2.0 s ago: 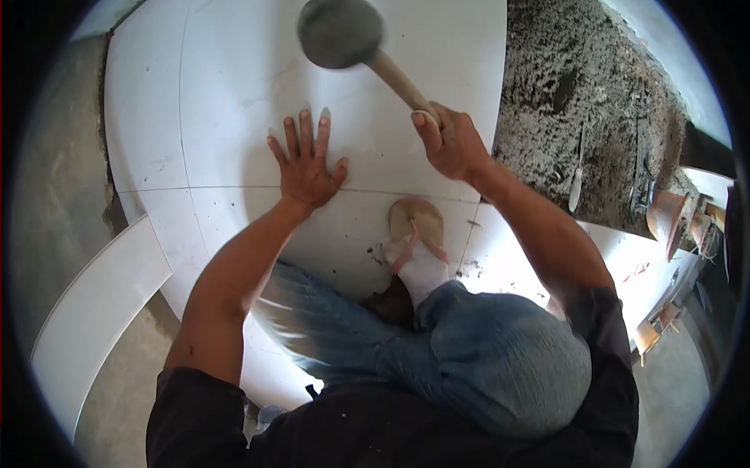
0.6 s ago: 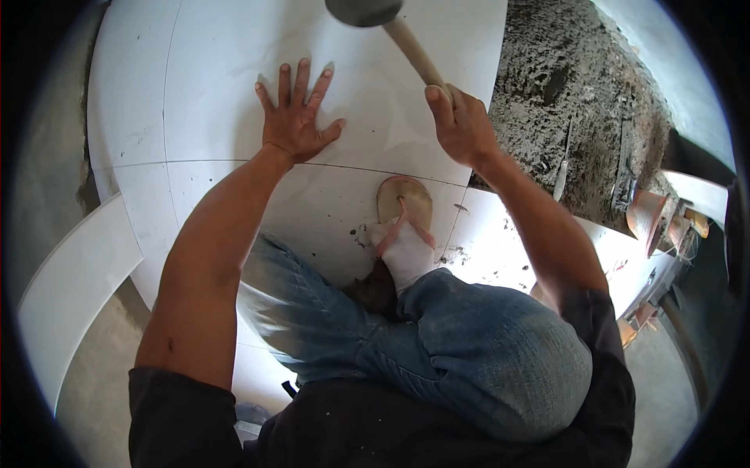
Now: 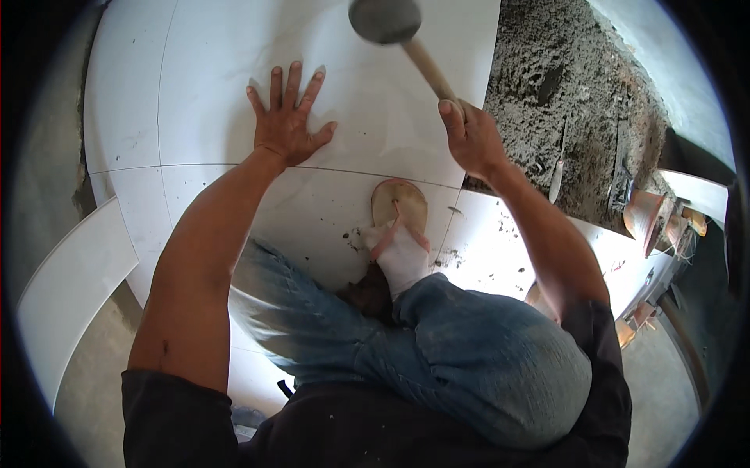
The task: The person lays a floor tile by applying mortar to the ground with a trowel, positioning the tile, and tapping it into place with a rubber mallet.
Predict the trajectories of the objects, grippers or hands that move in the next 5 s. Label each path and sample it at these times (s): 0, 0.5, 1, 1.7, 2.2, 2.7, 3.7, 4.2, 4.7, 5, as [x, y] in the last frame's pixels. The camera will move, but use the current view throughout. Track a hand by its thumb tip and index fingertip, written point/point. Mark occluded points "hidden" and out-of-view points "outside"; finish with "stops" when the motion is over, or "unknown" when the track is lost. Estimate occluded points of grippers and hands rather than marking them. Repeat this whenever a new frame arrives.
rubber mallet with wooden handle: [412, 48] [445, 40] [416, 51] [422, 34] [424, 116] [448, 87] [494, 108] [488, 124] [467, 78] [489, 94]
right hand: [440, 111]/[452, 129] [442, 88]/[448, 109] [445, 100]/[457, 121] [436, 100]/[448, 120] [452, 153]/[465, 162] [460, 141]/[470, 154] [478, 162]/[486, 178] [480, 157]/[483, 167] [469, 138]/[476, 158] [469, 135]/[478, 156]

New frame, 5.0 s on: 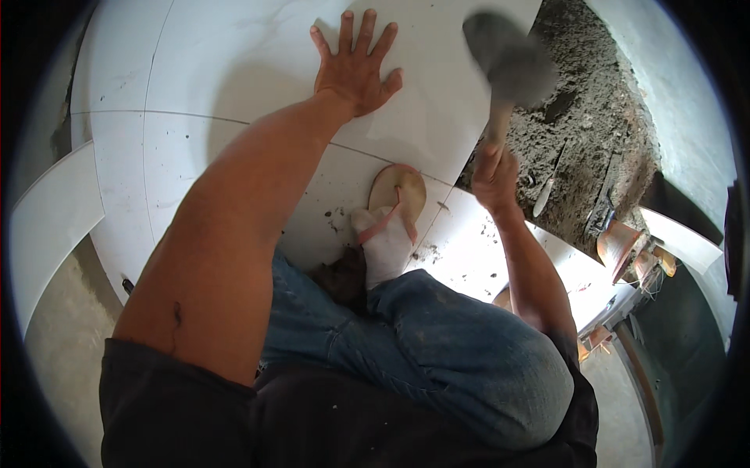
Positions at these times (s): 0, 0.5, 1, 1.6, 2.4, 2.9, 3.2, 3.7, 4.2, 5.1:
rubber mallet with wooden handle: [503, 103] [464, 103] [469, 58] [579, 82] [555, 130] [537, 49] [459, 130] [447, 119] [476, 27] [476, 18]
left hand: [395, 75]/[391, 31] [394, 75]/[391, 32] [387, 73]/[382, 29] [440, 240]/[447, 198] [200, 99]/[163, 101] [232, 82]/[218, 59] [209, 126]/[179, 105] outside outside unknown
right hand: [476, 139]/[477, 160] [479, 146]/[479, 162] [490, 122]/[485, 148] [558, 141]/[527, 166] [536, 165]/[534, 193] [540, 103]/[561, 136] [446, 155]/[449, 182] [433, 143]/[426, 169] [452, 61]/[449, 79] [489, 51]/[483, 68]

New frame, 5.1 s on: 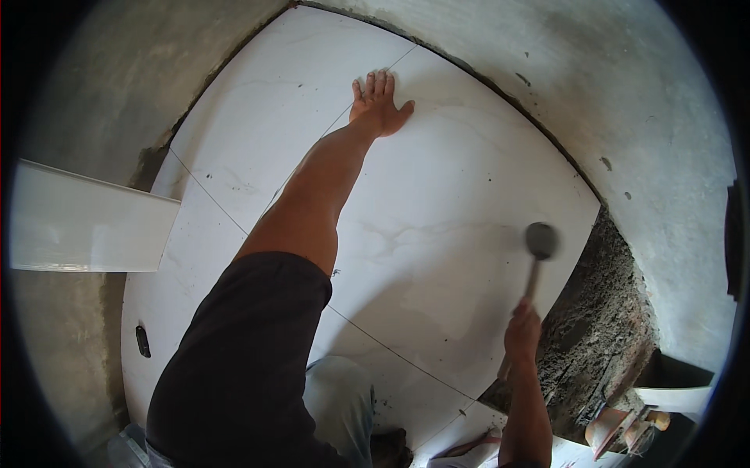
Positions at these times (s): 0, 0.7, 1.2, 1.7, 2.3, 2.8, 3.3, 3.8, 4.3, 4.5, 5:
rubber mallet with wooden handle: [534, 271] [562, 256] [571, 277] [568, 271] [587, 222] [577, 232] [562, 215] [591, 209] [580, 235] [582, 237] [537, 224]
right hand: [536, 306]/[526, 314] [540, 293]/[529, 304] [550, 287]/[535, 303] [537, 293]/[523, 313] [548, 265]/[532, 288] [574, 255]/[550, 275] [556, 250]/[539, 281] [558, 244]/[537, 271] [555, 267]/[527, 292] [544, 271]/[519, 296] [555, 261]/[530, 287]

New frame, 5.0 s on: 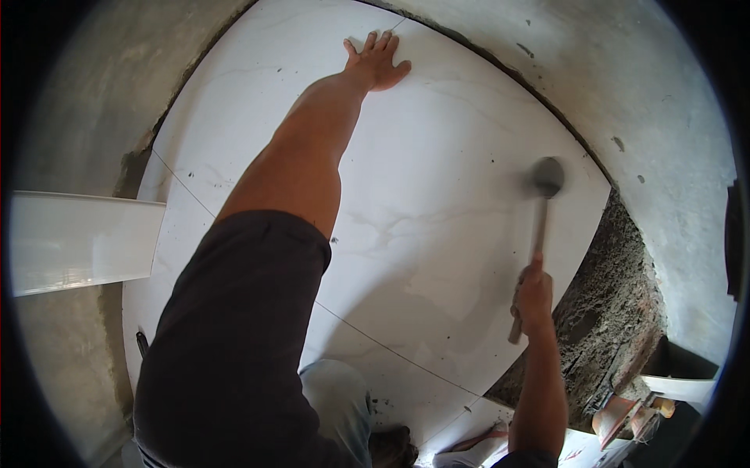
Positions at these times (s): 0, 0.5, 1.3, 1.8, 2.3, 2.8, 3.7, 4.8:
rubber mallet with wooden handle: [543, 211] [557, 201] [557, 216] [560, 221] [566, 235] [581, 249] [523, 290] [421, 322]
right hand: [562, 252]/[536, 280] [548, 248]/[525, 280] [560, 260]/[533, 290] [563, 265]/[532, 286] [544, 278]/[524, 304] [549, 289]/[519, 315] [500, 315]/[478, 339] [475, 374]/[486, 367]

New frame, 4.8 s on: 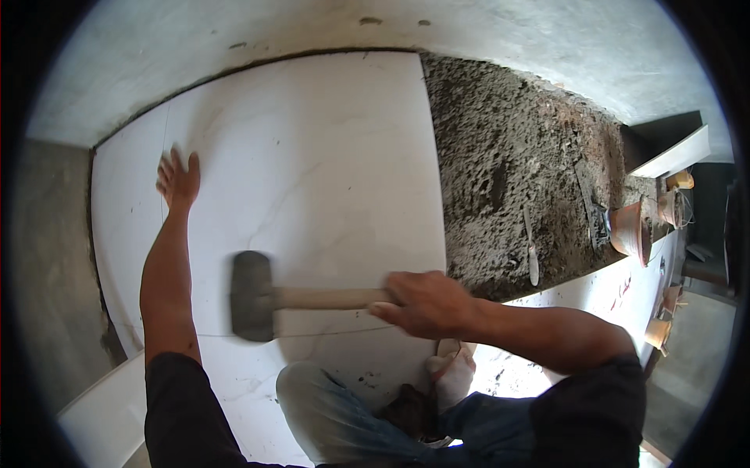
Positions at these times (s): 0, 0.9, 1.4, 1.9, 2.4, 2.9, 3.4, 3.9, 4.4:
rubber mallet with wooden handle: [293, 298] [362, 275] stops
small scraper trowel with pale handle: [531, 250] [531, 250] [536, 253] [449, 188] [436, 132] [431, 104] [460, 90] [429, 80] [472, 85]
left hand: [193, 156]/[170, 149] [253, 216]/[222, 211] [256, 212]/[226, 207] [258, 215]/[228, 209] [261, 217]/[231, 210] unknown
right hand: [377, 309]/[399, 293] [501, 260]/[520, 249] [529, 250]/[534, 242] [458, 201]/[455, 196] [443, 137]/[438, 146] [438, 107]/[432, 117] [464, 101]/[454, 110] [434, 90]/[432, 100] [483, 97]/[473, 113]

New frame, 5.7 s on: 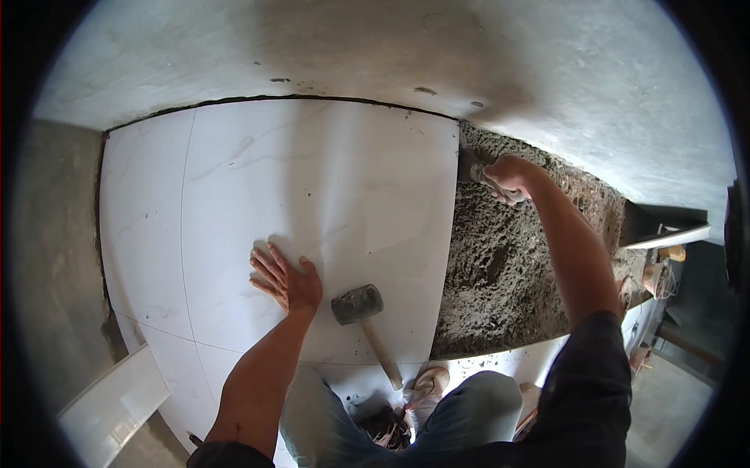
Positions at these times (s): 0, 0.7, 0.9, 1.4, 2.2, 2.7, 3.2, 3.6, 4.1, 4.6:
small scraper trowel with pale handle: [480, 174] [418, 141] [321, 96] [568, 167] [541, 329] [534, 338] [561, 284] [543, 258] stops
right hand: [486, 172]/[497, 189] [435, 161]/[438, 151] [329, 112]/[340, 104] [568, 185]/[572, 188] [540, 345]/[531, 351] [537, 355]/[526, 362] [560, 304]/[564, 301] [502, 288]/[508, 286] [422, 335]/[437, 322] [429, 347]/[446, 334]

